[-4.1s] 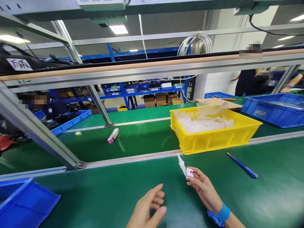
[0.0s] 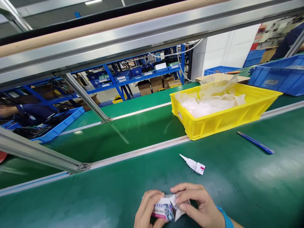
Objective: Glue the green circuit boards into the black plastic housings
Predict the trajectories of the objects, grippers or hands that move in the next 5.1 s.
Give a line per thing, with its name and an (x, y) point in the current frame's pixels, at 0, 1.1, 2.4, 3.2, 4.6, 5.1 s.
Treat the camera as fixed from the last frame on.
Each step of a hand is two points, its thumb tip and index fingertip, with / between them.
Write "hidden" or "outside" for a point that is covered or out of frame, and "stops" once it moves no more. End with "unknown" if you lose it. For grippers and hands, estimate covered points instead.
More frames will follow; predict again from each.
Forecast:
white glue tube: (196, 167) (196, 167) (190, 183) (196, 175) (218, 170) (222, 174)
Kafuter glue carton: (163, 209) (153, 205) (141, 184) stops
white glue nozzle: (183, 158) (183, 158) (179, 167) (186, 167) (205, 156) (210, 157)
left hand: (165, 215)/(163, 196) (160, 211)/(168, 202) (177, 174)/(175, 158) (193, 167)/(184, 160) (219, 161)/(203, 145) (219, 161)/(204, 143)
right hand: (181, 205)/(174, 203) (170, 202)/(170, 206) (187, 179)/(184, 184) (193, 179)/(186, 172) (212, 170)/(202, 171) (217, 172)/(206, 177)

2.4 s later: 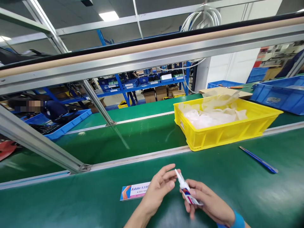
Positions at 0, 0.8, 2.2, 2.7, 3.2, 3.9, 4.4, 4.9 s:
white glue tube: (188, 193) (194, 185) (216, 181) (219, 185) (216, 188) (216, 186) (234, 192) (234, 182)
white glue nozzle: (179, 175) (185, 176) (203, 166) (208, 167) (205, 168) (197, 159) (195, 113) hidden
translucent glue nozzle: hidden (216, 219) (216, 219) (216, 219) (216, 219) (216, 219) (216, 219) (206, 205)
left hand: (176, 182)/(175, 167) (191, 176)/(183, 169) (216, 172)/(202, 156) (216, 171)/(203, 154) (220, 180)/(202, 152) (208, 165)/(195, 151) (202, 114)/(196, 109) (199, 210)/(204, 197)
right hand: (186, 189)/(183, 195) (192, 189)/(185, 181) (210, 181)/(200, 181) (214, 182)/(204, 188) (211, 186)/(203, 196) (213, 187)/(205, 172) (222, 185)/(216, 175) (223, 179)/(217, 175)

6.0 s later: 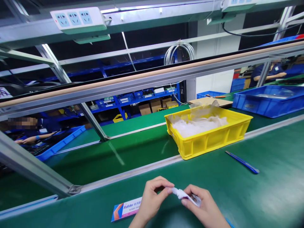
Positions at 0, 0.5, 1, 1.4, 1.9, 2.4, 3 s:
white glue tube: (188, 197) (185, 206) (184, 207) (185, 205) (187, 199) (189, 195) (207, 182)
translucent glue nozzle: (173, 190) (174, 190) (173, 190) (173, 190) (176, 186) (179, 184) (203, 168)
left hand: (175, 188)/(175, 187) (175, 190)/(174, 186) (175, 191)/(176, 189) (176, 190)/(178, 184) (176, 187)/(176, 177) (179, 188)/(172, 179) (182, 116)/(180, 114)
right hand: (181, 198)/(183, 203) (182, 203)/(182, 210) (181, 205)/(181, 210) (180, 207)/(182, 212) (181, 199)/(183, 204) (187, 194)/(182, 188) (201, 178)/(199, 182)

